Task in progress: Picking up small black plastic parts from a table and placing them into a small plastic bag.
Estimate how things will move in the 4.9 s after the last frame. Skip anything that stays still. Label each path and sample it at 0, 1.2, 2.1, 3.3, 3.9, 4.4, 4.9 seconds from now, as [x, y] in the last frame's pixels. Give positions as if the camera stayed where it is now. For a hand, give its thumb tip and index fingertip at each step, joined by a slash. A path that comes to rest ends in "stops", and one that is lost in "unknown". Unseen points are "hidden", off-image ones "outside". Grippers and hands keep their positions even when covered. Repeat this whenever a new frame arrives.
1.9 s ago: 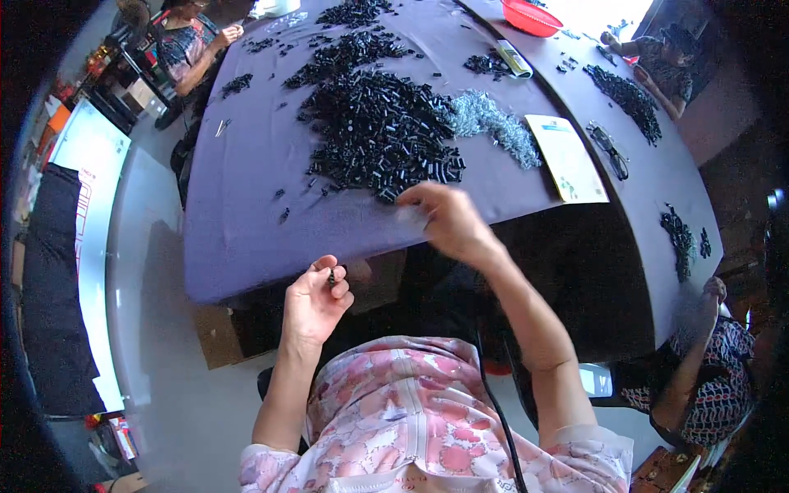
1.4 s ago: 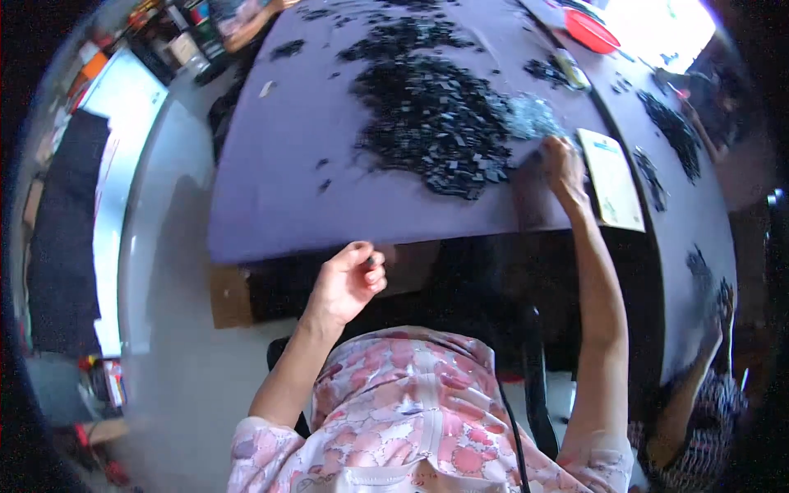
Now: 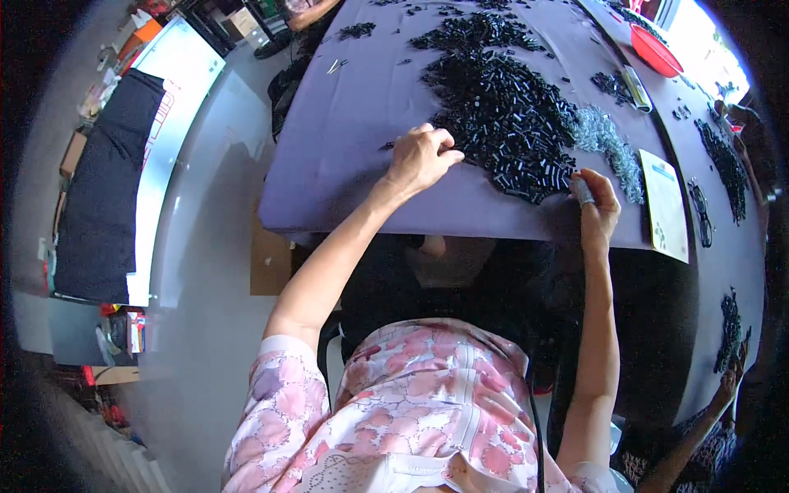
small black plastic part assembly: hidden hidden [441, 226] [415, 198] [419, 203] [444, 226] [445, 227]
small black plastic part: hidden [435, 159] [435, 159] [435, 159] [446, 194] [456, 229] hidden
left hand: [455, 153]/[446, 145] [429, 215]/[438, 217] [444, 235]/[437, 225] [411, 202]/[416, 197] [411, 202]/[418, 199] [436, 226]/[443, 217] [438, 229]/[444, 217]
right hand: [580, 185]/[582, 171] [449, 233]/[451, 209] [473, 241]/[457, 218] [446, 187]/[442, 173] [462, 192]/[452, 185] [468, 238]/[462, 228] [462, 245]/[456, 234]

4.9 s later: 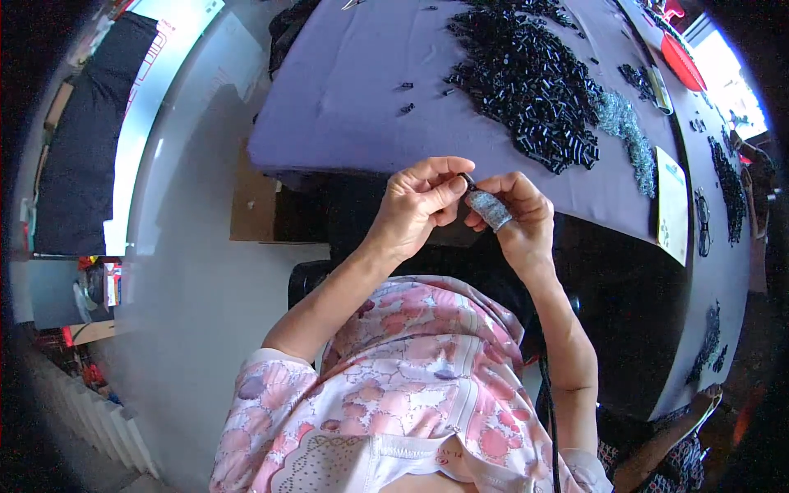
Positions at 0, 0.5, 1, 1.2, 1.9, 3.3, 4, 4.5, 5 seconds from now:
small black plastic part assembly: [466, 180] [466, 182] [469, 183] [467, 181] [477, 201] [455, 189] [461, 205] hidden hidden
left hand: [459, 181]/[467, 169] [461, 182]/[466, 171] [465, 188]/[471, 172] [461, 184]/[470, 168] [467, 192]/[472, 167] [445, 183]/[456, 173] [455, 196]/[459, 196] [467, 211]/[472, 208] [406, 141]/[413, 137]
right hand: [481, 202]/[477, 189] [489, 205]/[483, 195] [484, 208]/[483, 199] [476, 207]/[483, 198] [462, 225]/[470, 189] [588, 171]/[591, 160] [630, 182]/[625, 162] [623, 178]/[621, 164] [633, 179]/[632, 170]

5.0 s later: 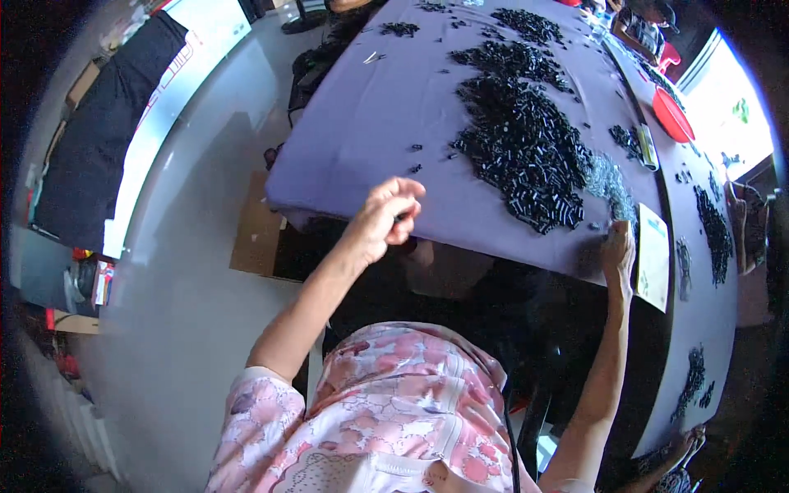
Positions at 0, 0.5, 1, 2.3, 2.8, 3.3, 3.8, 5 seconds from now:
small black plastic part assembly: hidden hidden hidden hidden [412, 191] [438, 211] [469, 242] [484, 242]
small black plastic part: [415, 168] [415, 168] [415, 168] [415, 168] [414, 169] [462, 215] [479, 245] hidden
left hand: [412, 199]/[419, 195] [428, 145]/[421, 145] [475, 155]/[476, 146] [445, 235]/[457, 222] [415, 196]/[418, 187] [438, 218]/[438, 209] [464, 245]/[468, 239] [477, 239]/[486, 227]
right hand: [616, 235]/[616, 227] [592, 219]/[594, 210] [579, 225]/[579, 211] [458, 236]/[461, 223] [427, 173]/[418, 158] [478, 229]/[465, 212] [489, 258]/[484, 244] [496, 265]/[498, 253]

